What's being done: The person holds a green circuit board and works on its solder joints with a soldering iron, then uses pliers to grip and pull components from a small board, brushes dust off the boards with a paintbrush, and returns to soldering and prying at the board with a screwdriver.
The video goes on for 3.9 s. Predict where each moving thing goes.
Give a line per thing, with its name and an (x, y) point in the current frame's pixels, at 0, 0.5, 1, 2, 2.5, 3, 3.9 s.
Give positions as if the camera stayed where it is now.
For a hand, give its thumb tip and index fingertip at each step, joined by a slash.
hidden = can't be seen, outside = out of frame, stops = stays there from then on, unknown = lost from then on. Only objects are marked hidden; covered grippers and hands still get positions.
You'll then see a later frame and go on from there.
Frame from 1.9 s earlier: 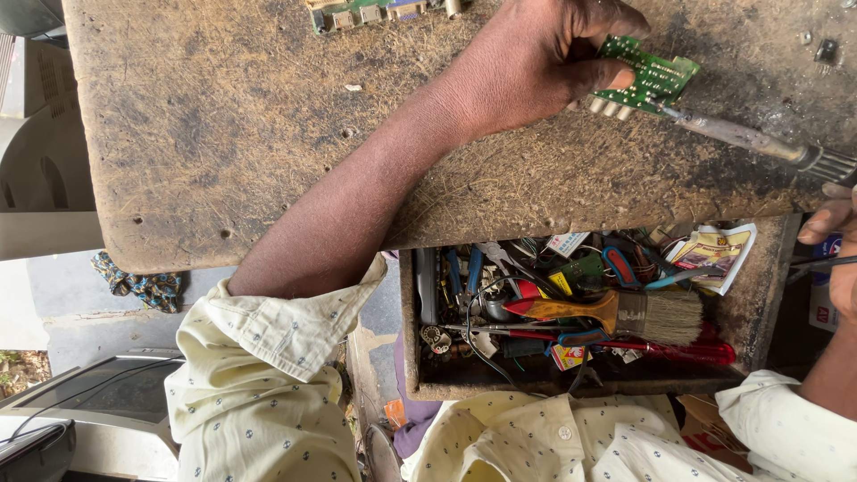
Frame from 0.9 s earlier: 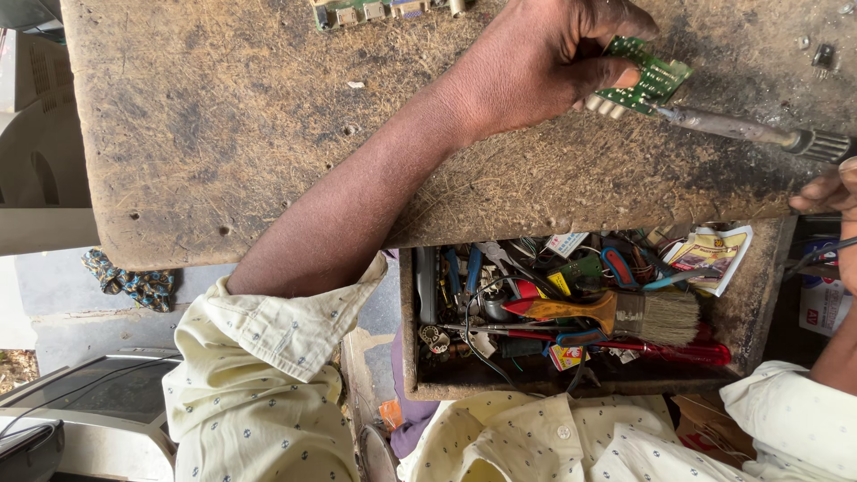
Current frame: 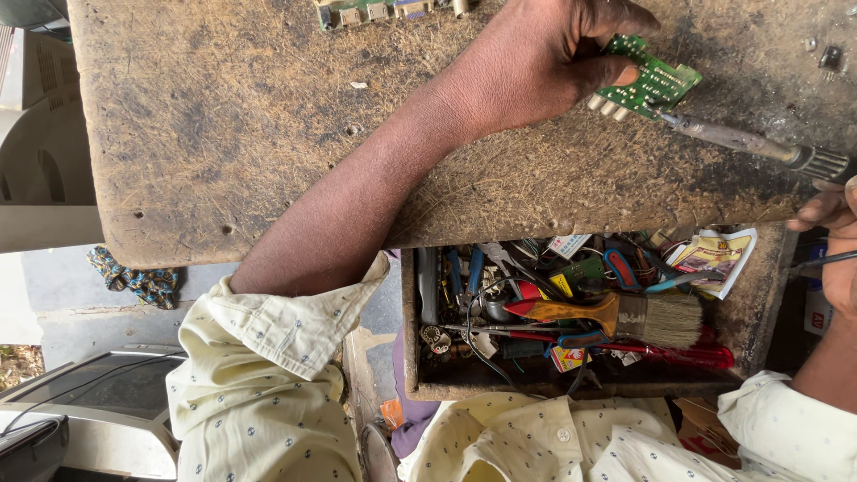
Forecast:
soldering iron: (773, 149) (793, 140) (776, 147) (768, 149) (772, 134) (775, 135) hidden
right hand: outside/(825, 184) outside/(828, 202) outside/(840, 193) (834, 204)/(834, 180) outside/(834, 180) (850, 178)/(833, 180) outside

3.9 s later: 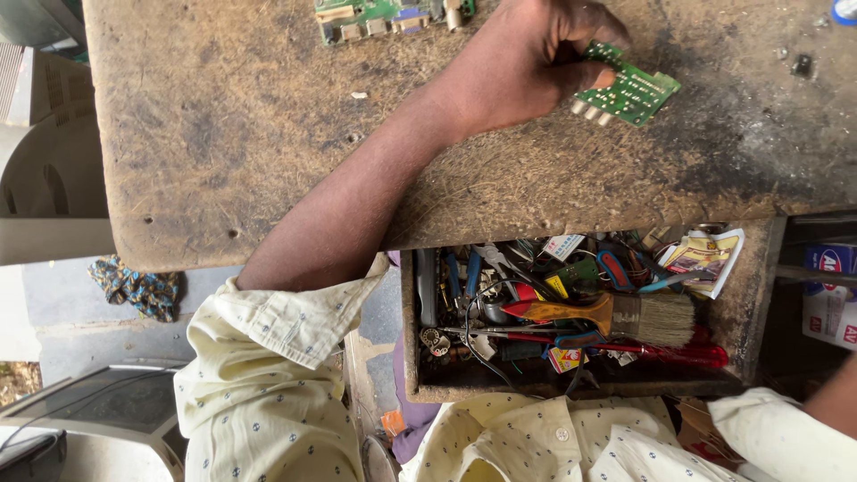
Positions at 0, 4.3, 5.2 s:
small green circuit board: (628, 88) hidden (597, 79)
right hand: outside/(842, 194) (637, 326)/(637, 309) (749, 363)/(752, 343)

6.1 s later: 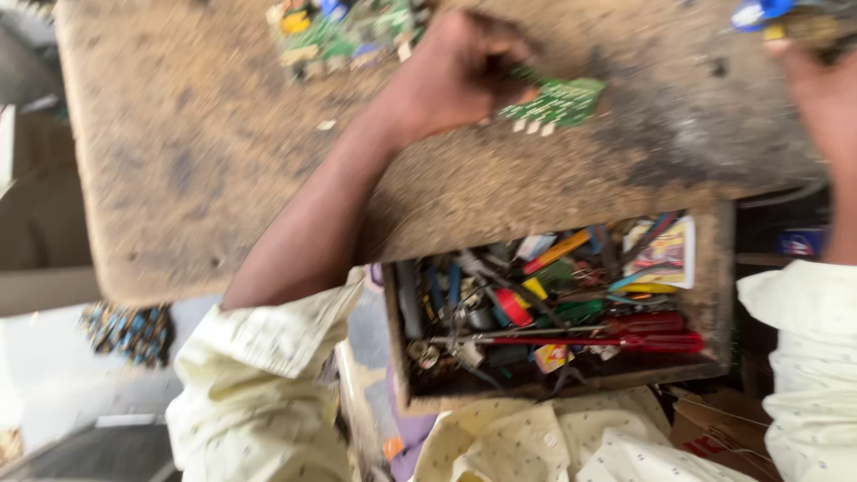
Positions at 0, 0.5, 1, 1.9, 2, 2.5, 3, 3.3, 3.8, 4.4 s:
small green circuit board: (554, 103) (553, 110) (553, 112) (558, 110) (559, 110) (563, 110) (569, 113) (567, 113) (567, 116) (554, 120)
blue-handled screwdriver: hidden hidden hidden (774, 132) (774, 134) (774, 129) (774, 137) (774, 140) (721, 142) (784, 188)
round yellow flux tin: (801, 27) (718, 126) stops
left hand: (529, 91)/(540, 70) (533, 111)/(542, 81) (533, 112)/(545, 92) (535, 108)/(543, 98) (536, 107)/(545, 97) (537, 98)/(556, 91) (532, 84)/(563, 77) (525, 85)/(557, 75) (528, 97)/(560, 75) (516, 101)/(545, 82)
right hand: (743, 65)/(808, 34) (744, 147)/(755, 133) unknown

